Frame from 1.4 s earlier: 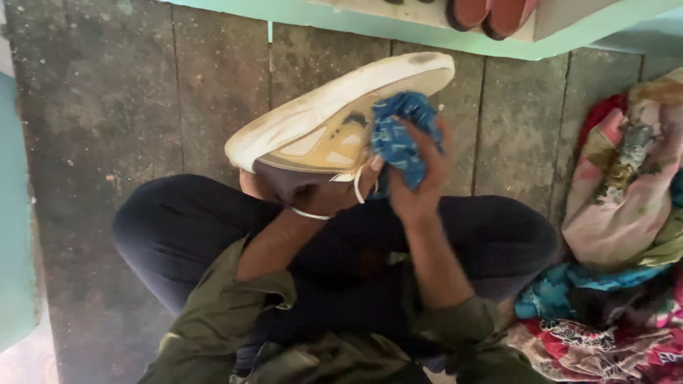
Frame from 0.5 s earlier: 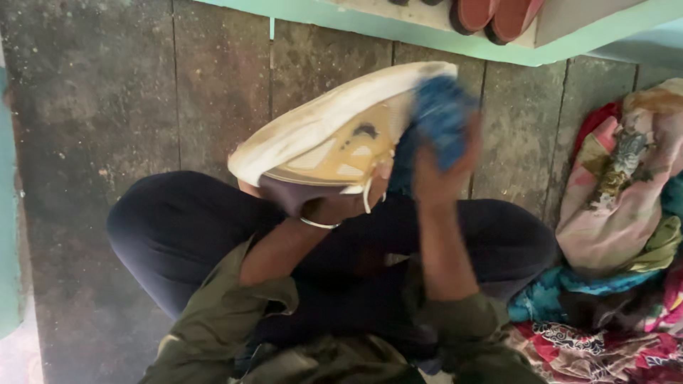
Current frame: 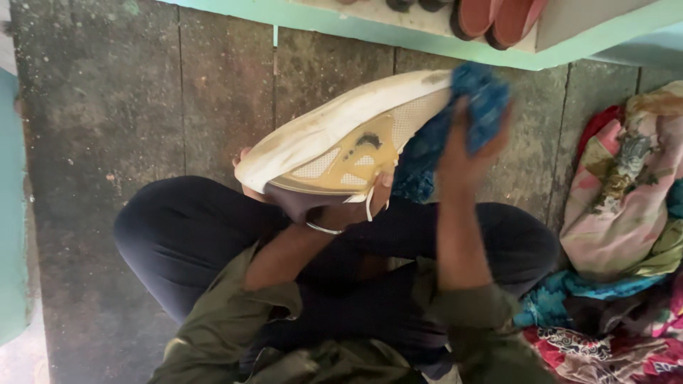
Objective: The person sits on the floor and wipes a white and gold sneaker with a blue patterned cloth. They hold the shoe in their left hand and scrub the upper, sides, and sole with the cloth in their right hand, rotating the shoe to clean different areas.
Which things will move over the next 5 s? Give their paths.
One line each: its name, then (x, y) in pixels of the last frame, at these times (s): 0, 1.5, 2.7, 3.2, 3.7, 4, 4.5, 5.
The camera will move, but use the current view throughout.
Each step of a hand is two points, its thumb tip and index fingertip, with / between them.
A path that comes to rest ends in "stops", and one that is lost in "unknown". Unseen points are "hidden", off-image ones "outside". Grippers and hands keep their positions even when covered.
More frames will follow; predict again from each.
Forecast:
white and gold sneaker: (344, 144) (327, 104) (358, 94) (365, 93) (368, 89) (349, 89) (363, 91) (350, 91)
blue patterned cloth: (464, 115) (385, 123) (417, 112) (405, 139) (471, 78) (403, 97) (456, 80) (400, 157)
left hand: (384, 166)/(388, 143) (316, 93)/(342, 94) (307, 100)/(337, 94) (292, 84)/(340, 85) (314, 91)/(347, 78) (311, 99)/(346, 87) (316, 98)/(347, 89) (303, 92)/(328, 84)
right hand: (461, 104)/(482, 91) (372, 129)/(391, 100) (431, 94)/(450, 52) (414, 108)/(415, 96) (488, 63)/(542, 41) (391, 118)/(410, 96) (458, 68)/(494, 43) (371, 196)/(388, 167)

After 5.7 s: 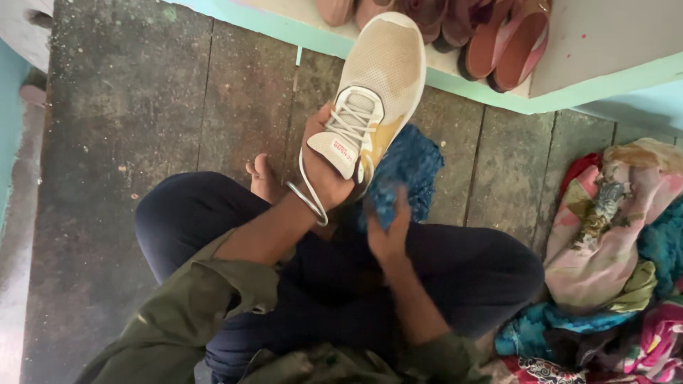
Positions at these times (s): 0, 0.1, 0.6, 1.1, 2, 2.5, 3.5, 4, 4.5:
white and gold sneaker: (370, 105) (374, 105) (382, 104) (393, 123) (388, 125) (381, 110) (372, 133) (360, 143) (350, 139)
blue patterned cloth: (403, 173) (399, 177) (439, 119) (455, 117) (458, 122) (386, 169) (481, 135) (474, 133) (452, 137)
left hand: (332, 105)/(359, 97) (332, 106)/(363, 102) (342, 118)/(381, 116) (359, 133)/(386, 132) (365, 133)/(392, 128) (343, 115)/(377, 110) (398, 162)/(403, 144) (405, 158)/(410, 145) (405, 157)/(411, 144)
right hand: (370, 202)/(379, 187) (369, 209)/(379, 193) (422, 144)/(464, 108) (453, 119)/(483, 102) (462, 112)/(501, 88) (382, 181)/(411, 153) (488, 130)/(516, 114) (469, 130)/(493, 115) (435, 154)/(480, 130)

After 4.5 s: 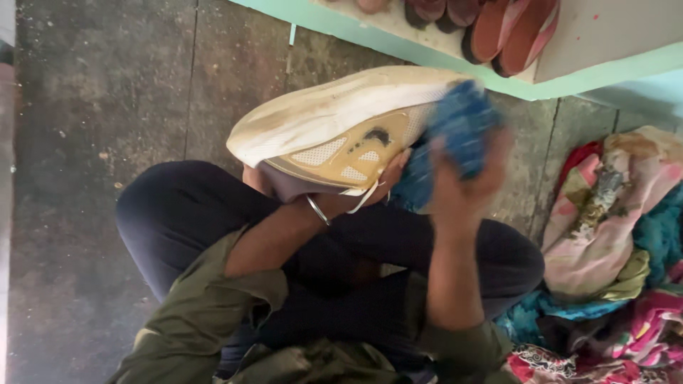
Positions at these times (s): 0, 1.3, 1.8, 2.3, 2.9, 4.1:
white and gold sneaker: (347, 130) (340, 134) (339, 139) (340, 139) (353, 145) (350, 148)
blue patterned cloth: (457, 133) (479, 112) (477, 118) (481, 124) (502, 122) (494, 125)
left hand: (405, 153)/(411, 138) (397, 159)/(405, 142) (398, 160)/(406, 144) (394, 156)/(401, 140) (389, 156)/(396, 138) (385, 159)/(393, 142)
right hand: (437, 150)/(488, 127) (470, 101)/(501, 91) (469, 110)/(500, 100) (474, 114)/(524, 104) (506, 128)/(532, 101) (470, 128)/(499, 111)

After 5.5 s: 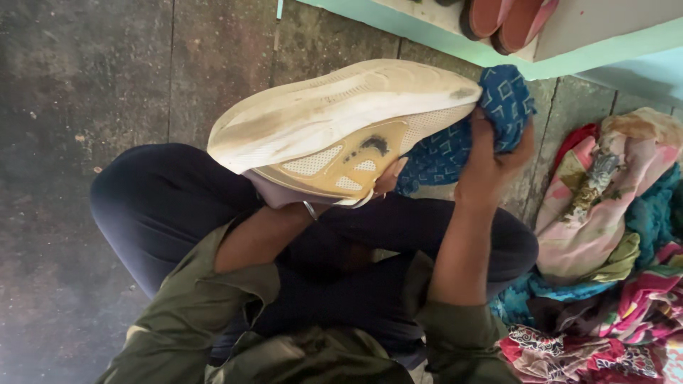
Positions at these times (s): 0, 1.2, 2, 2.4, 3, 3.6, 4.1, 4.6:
white and gold sneaker: (339, 130) (335, 122) (368, 126) (370, 116) (375, 107) (392, 95) (388, 115) hidden
blue patterned cloth: (486, 119) (447, 127) (414, 140) (410, 145) (432, 147) (424, 143) (412, 129) (391, 133)
left hand: (383, 141)/(392, 122) (382, 133)/(388, 114) (349, 87)/(373, 92) (334, 165)/(313, 144) (344, 137)/(362, 107) (327, 120)/(314, 46) (332, 174)/(307, 81) outside
right hand: (482, 118)/(502, 102) (442, 131)/(486, 114) (421, 127)/(451, 113) (436, 130)/(464, 119) (483, 135)/(488, 128) (477, 137)/(487, 132) (433, 106)/(462, 98) (426, 117)/(432, 109)

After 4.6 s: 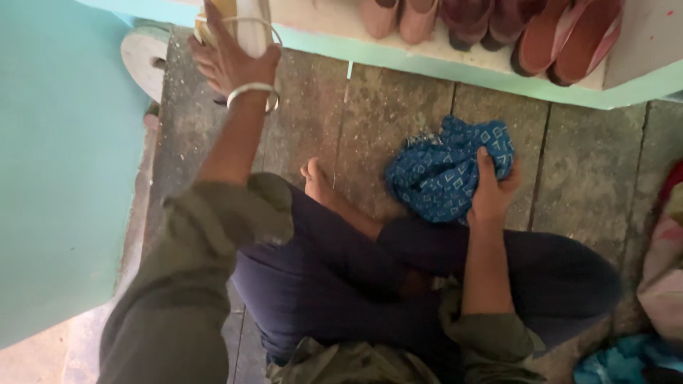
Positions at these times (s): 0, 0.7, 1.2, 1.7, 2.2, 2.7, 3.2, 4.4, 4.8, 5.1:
white and gold sneaker: (237, 27) outside outside outside outside outside outside (295, 0) stops
blue patterned cloth: (448, 169) (444, 166) (442, 165) (443, 164) (443, 163) (442, 165) (440, 167) (498, 168) (475, 166) (470, 164)
white and gold sneaker: hidden outside outside outside outside outside outside (419, 126) (424, 143) (425, 135)
left hand: (274, 55)/(203, 6) outside unknown
right hand: (481, 152)/(488, 145) (476, 152)/(487, 141) (471, 151)/(481, 141) (478, 148)/(485, 140) (476, 147)/(484, 139) (474, 148)/(479, 144) (470, 148)/(476, 141) (548, 167)/(554, 153) (447, 187)/(467, 164) (395, 181)/(414, 160)

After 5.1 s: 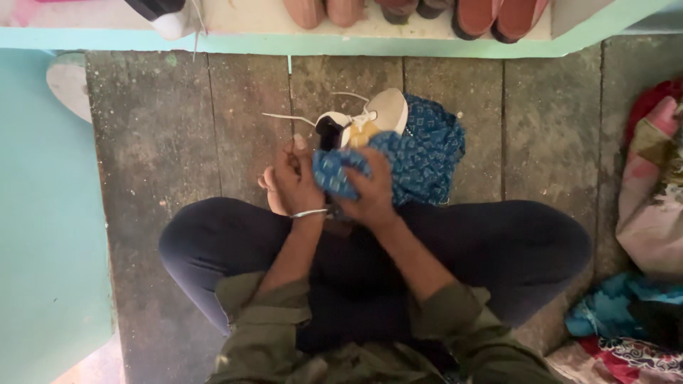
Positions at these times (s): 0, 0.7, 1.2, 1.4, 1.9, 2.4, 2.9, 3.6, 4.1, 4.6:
blue patterned cloth: (403, 158) (403, 129) (407, 150) (415, 142) (411, 155) (394, 163) (405, 134) (420, 143) (427, 149) (404, 168)
white and gold sneaker: (361, 130) (333, 142) (344, 150) (344, 157) (344, 152) (348, 136) (340, 152) (356, 159) (365, 163) (359, 97)
left hand: (302, 150)/(306, 148) (308, 145)/(295, 154) (310, 151)/(315, 164) (310, 150)/(319, 159) (311, 148)/(317, 154) (306, 150)/(316, 164) (304, 145)/(317, 162) (338, 155)/(336, 162) (358, 134)/(374, 139) (311, 122)/(339, 111)
right hand: (331, 189)/(343, 165) (352, 86)/(373, 70) (352, 163)/(368, 139) (370, 132)/(391, 117) (383, 143)/(387, 132) (332, 192)/(341, 164) (359, 117)/(375, 100) (410, 102)/(421, 96) (401, 118)/(407, 109) (384, 192)/(405, 168)

